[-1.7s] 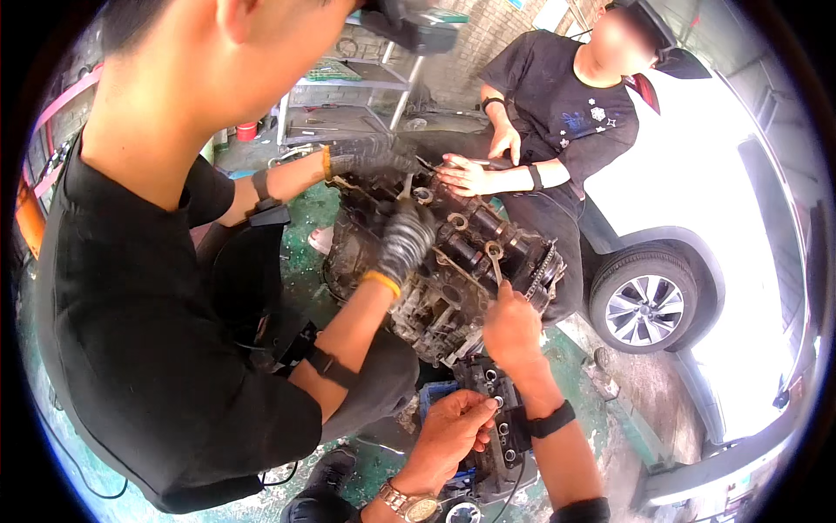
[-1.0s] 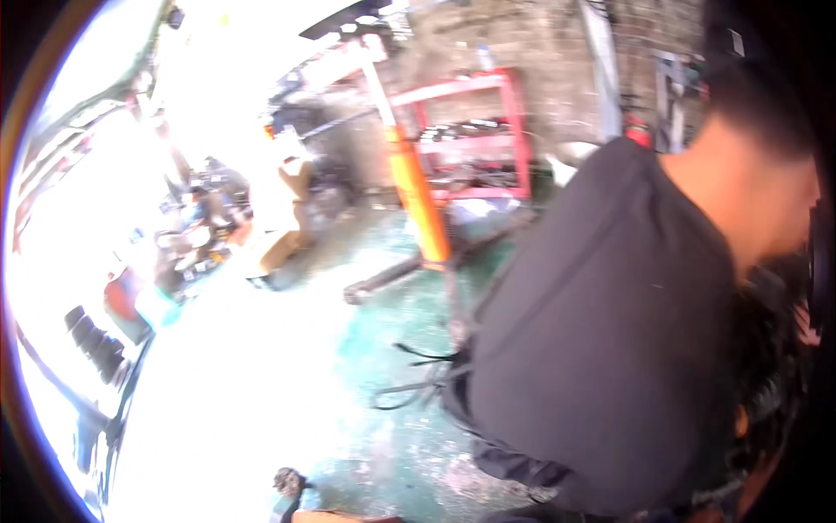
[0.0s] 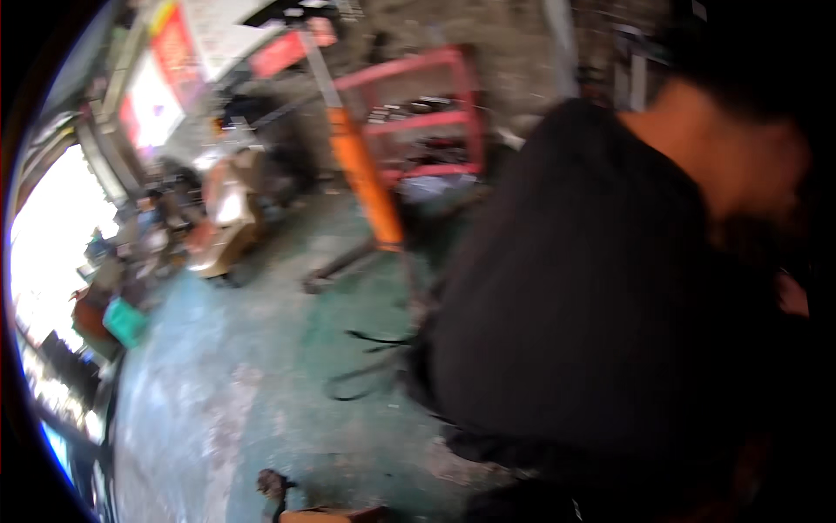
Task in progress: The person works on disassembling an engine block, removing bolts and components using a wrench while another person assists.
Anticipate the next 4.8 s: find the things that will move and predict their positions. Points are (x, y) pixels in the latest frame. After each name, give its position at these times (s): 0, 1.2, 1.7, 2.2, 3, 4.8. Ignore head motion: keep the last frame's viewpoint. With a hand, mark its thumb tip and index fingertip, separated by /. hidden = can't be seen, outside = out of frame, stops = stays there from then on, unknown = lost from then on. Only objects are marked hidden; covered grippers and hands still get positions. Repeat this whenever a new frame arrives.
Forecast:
silver combination wrench: hidden (757, 376) (793, 369) (776, 382) stops
right hand: (749, 415)/(759, 403) (752, 391)/(760, 383) (791, 393)/(792, 386) (784, 392)/(784, 388) stops

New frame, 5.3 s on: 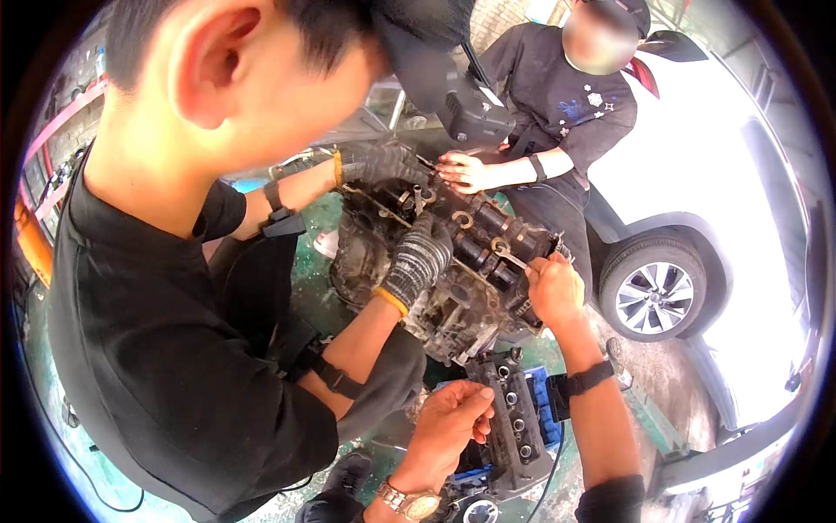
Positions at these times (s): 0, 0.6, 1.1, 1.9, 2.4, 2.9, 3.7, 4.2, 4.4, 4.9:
silver combination wrench: (520, 264) (512, 268) (508, 278) (561, 242) (528, 267) (526, 264) (523, 261) (522, 261) (522, 261) (514, 265)
right hand: (533, 267)/(535, 267) (524, 292)/(526, 283) (502, 292)/(516, 277) (561, 264)/(561, 253) (547, 270)/(543, 265) (541, 266)/(538, 263) (535, 268)/(537, 266) (531, 267)/(533, 268) (529, 268)/(533, 270) (517, 289)/(530, 265)

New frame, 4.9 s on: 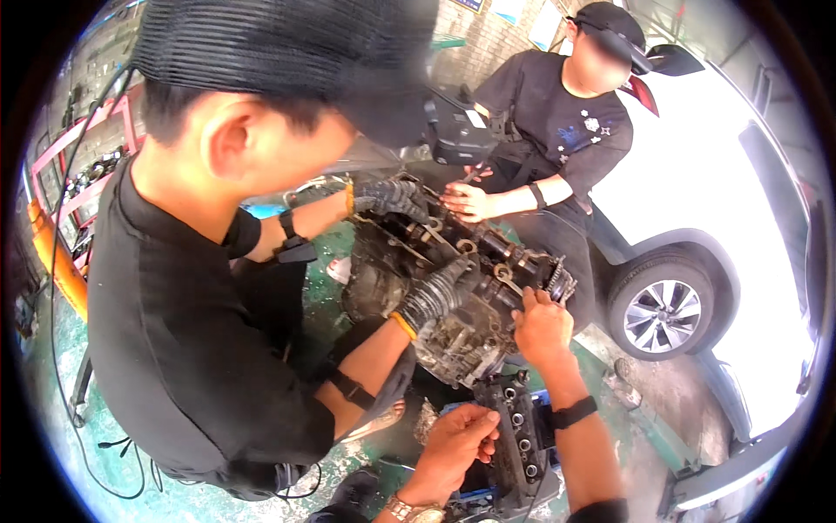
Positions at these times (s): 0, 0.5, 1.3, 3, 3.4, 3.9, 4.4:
left hand: (496, 411)/(496, 420) (490, 411)/(490, 419) (483, 407)/(486, 414) (476, 404)/(481, 411) (481, 403)/(484, 410) (487, 404)/(489, 413) (485, 410)/(485, 416)
right hand: (517, 311)/(530, 288) (520, 317)/(522, 297) (539, 299)/(536, 293) (524, 307)/(522, 302) (522, 316)/(522, 306) (507, 327)/(514, 307) (511, 315)/(517, 297)

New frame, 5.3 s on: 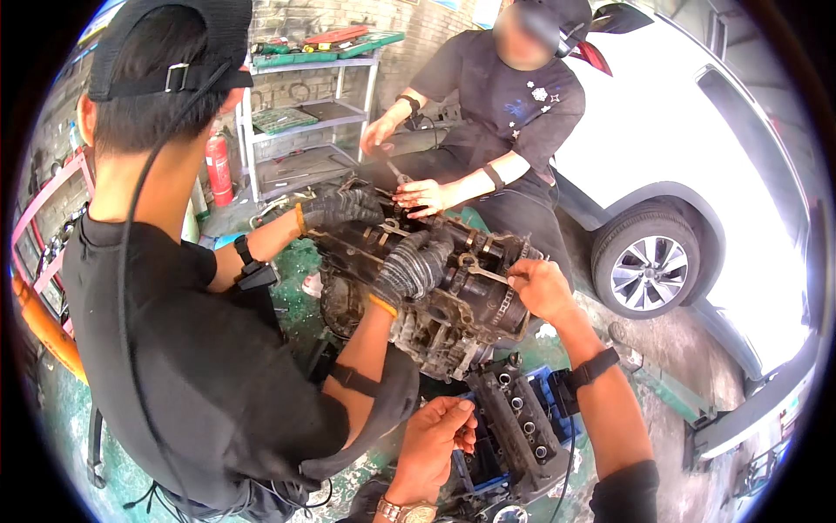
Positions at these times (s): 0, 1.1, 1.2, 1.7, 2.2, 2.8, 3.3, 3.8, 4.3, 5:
silver combination wrench: (496, 277) (493, 270) (493, 271) (493, 269) (491, 273) (478, 282) (499, 275) (497, 278) stops
right hand: (515, 276)/(512, 271) (510, 264)/(509, 263) (510, 264)/(509, 263) (508, 265)/(506, 262) (505, 270)/(504, 266) (495, 310)/(496, 295) (519, 286)/(512, 273) (517, 286)/(510, 276) stops

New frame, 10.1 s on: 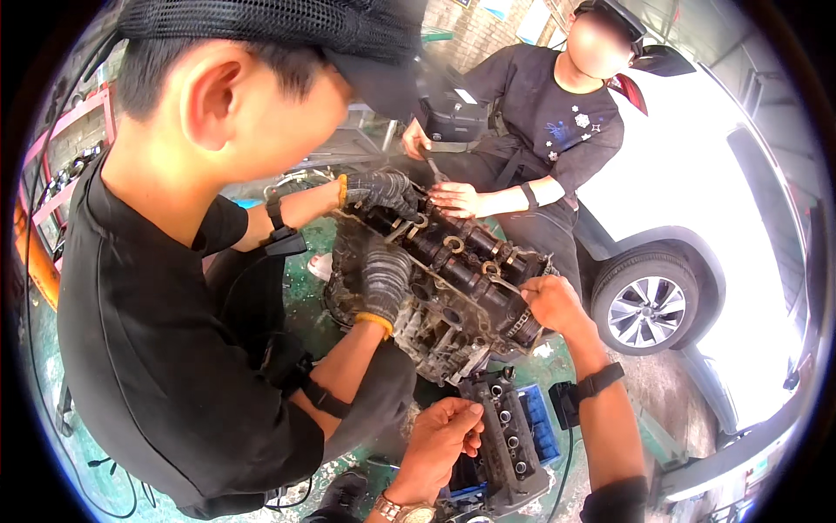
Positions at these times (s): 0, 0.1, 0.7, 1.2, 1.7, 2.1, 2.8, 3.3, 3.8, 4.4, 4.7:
right hand: (526, 289)/(522, 288) (525, 290)/(522, 288) (524, 293)/(526, 290) (526, 288)/(525, 286) (520, 297)/(522, 297) (524, 288)/(524, 285) (528, 277)/(519, 270) (524, 276)/(513, 269) (524, 277)/(513, 273) (514, 276)/(511, 270) (510, 281)/(511, 283)

